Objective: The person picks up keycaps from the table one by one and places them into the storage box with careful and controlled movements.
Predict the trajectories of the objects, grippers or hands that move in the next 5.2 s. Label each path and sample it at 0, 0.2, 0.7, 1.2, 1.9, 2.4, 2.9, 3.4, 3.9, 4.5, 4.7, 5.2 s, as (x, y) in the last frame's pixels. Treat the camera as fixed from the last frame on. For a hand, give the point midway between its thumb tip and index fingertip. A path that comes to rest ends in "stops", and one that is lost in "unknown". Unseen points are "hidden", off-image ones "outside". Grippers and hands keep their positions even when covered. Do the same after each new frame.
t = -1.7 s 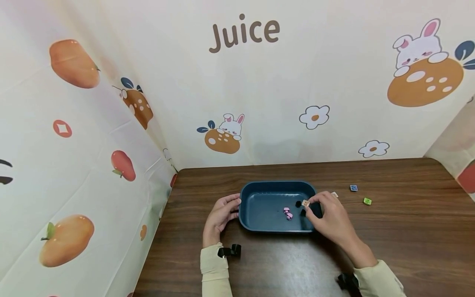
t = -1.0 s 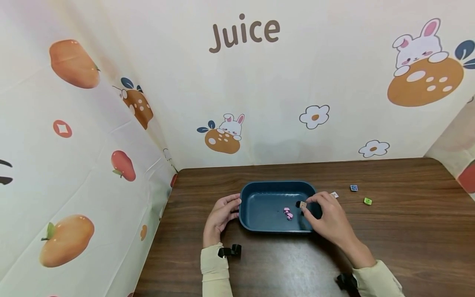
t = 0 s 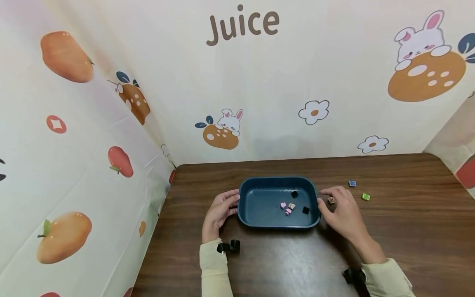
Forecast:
right hand: (322, 199) (326, 200) (333, 200) (333, 202) (333, 202) (334, 203) (335, 204) (335, 204) (335, 202) (330, 200) stops

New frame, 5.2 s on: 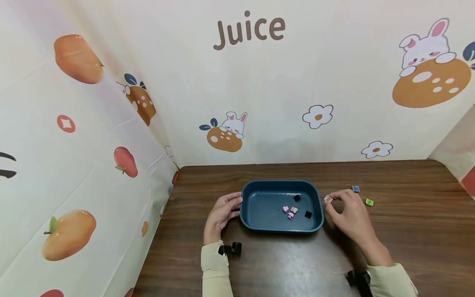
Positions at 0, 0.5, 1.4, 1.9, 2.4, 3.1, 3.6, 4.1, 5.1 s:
pinkish-brown patterned keycap: (328, 199) (326, 200) (319, 201) (316, 201) (313, 201) (309, 200) (307, 203) (306, 204) (300, 203)
right hand: (330, 204) (328, 204) (320, 204) (317, 206) (315, 205) (311, 205) (308, 207) (307, 208) (309, 205)

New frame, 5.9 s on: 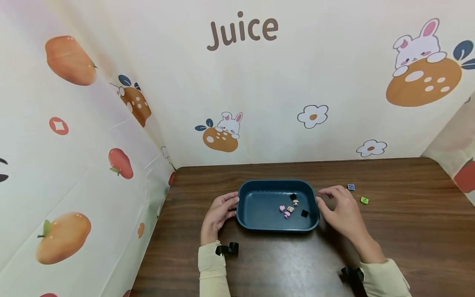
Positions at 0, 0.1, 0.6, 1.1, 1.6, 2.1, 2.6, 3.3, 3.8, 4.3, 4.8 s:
right hand: (321, 199) (323, 197) (329, 197) (341, 196) (354, 195) (362, 196) (366, 199) (367, 203) (367, 206) (365, 204) (362, 202)

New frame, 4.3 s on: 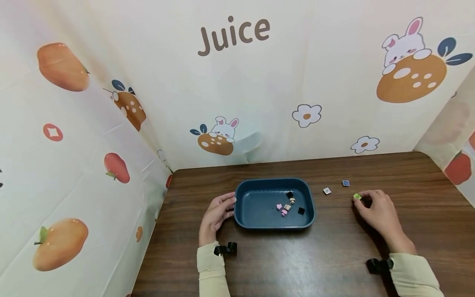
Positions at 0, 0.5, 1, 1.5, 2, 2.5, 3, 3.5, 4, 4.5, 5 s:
green keycap: (357, 196) (354, 196) (353, 195) (349, 194) (341, 194) (335, 194) (326, 195) (321, 195) (316, 195) (310, 197) (305, 197)
right hand: (360, 199) (357, 198) (356, 198) (352, 198) (344, 198) (338, 198) (328, 198) (323, 199) (318, 199) (313, 201) (306, 201)

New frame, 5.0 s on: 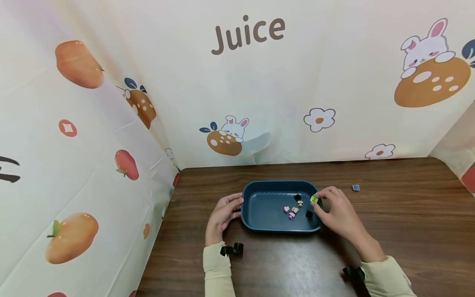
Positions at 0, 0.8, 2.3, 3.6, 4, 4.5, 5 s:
green keycap: (314, 200) (309, 201) (305, 205) (302, 196) stops
right hand: (315, 204) (310, 205) (309, 205) (333, 197) (338, 198) stops

